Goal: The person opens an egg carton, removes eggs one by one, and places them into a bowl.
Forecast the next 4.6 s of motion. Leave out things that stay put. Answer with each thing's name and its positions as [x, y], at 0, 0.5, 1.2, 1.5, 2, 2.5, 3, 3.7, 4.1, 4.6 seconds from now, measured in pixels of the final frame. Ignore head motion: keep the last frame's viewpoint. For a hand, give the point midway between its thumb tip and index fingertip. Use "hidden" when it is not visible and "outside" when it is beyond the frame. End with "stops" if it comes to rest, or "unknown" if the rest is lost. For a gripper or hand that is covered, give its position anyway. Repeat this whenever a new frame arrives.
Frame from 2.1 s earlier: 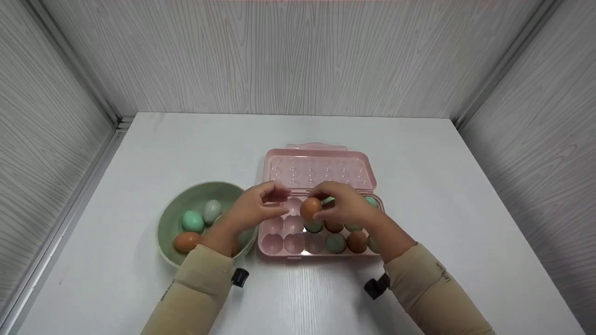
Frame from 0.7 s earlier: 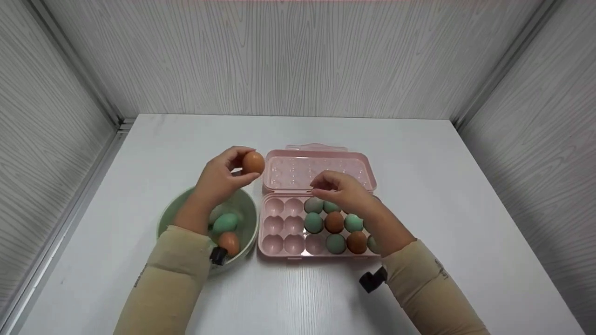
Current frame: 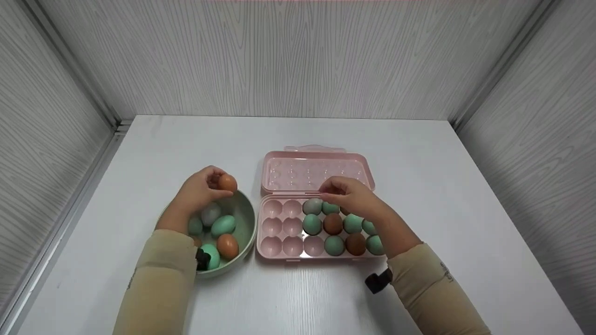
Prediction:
brown egg: [226, 184] [224, 197] [229, 215] stops
mint green egg: [312, 224] [312, 224] [312, 224] [312, 224] [312, 224] [312, 224] [312, 224] [311, 225] [311, 225] [312, 211]
left hand: [227, 180] [225, 193] [223, 202] [223, 201] [225, 194] [234, 178] [256, 178] [272, 186] [281, 195] [283, 195]
right hand: [316, 191] [314, 194] [313, 196] [313, 195] [316, 194] [319, 198] [315, 207] [305, 217] [304, 219] [305, 207]

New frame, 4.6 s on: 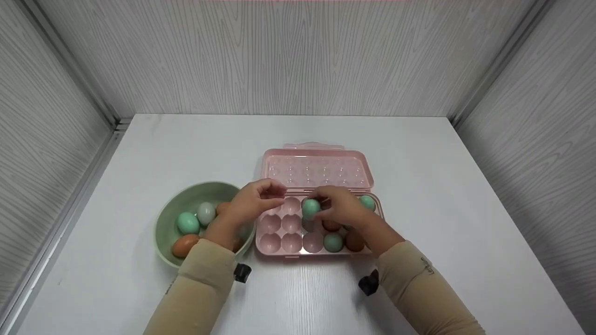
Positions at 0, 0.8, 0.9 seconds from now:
mint green egg: [310, 207] [292, 189] [292, 187]
left hand: [282, 192] [291, 184] [291, 184]
right hand: [303, 204] [286, 186] [285, 185]

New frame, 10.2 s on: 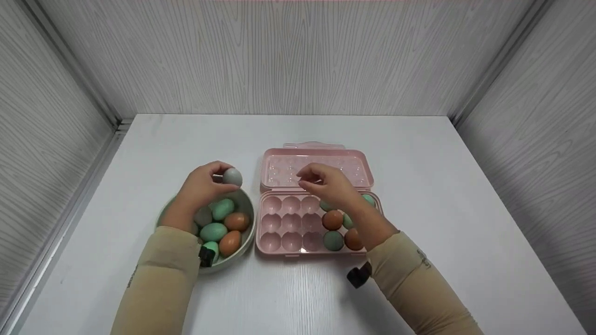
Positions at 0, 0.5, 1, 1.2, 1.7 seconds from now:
pale grey egg: [232, 178] [215, 182] [214, 189] stops
left hand: [233, 175] [215, 178] [211, 186] stops

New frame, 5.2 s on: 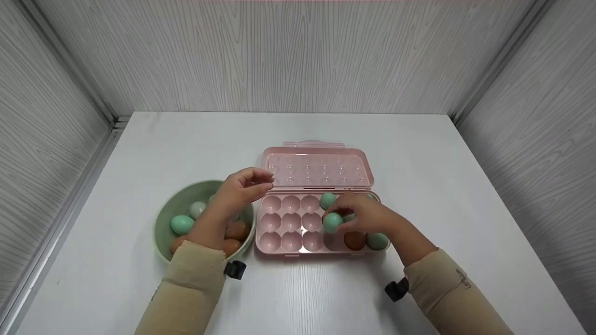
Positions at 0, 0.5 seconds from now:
mint green egg: [332, 222] [320, 196]
left hand: [269, 177] [286, 184]
right hand: [326, 219] [315, 191]

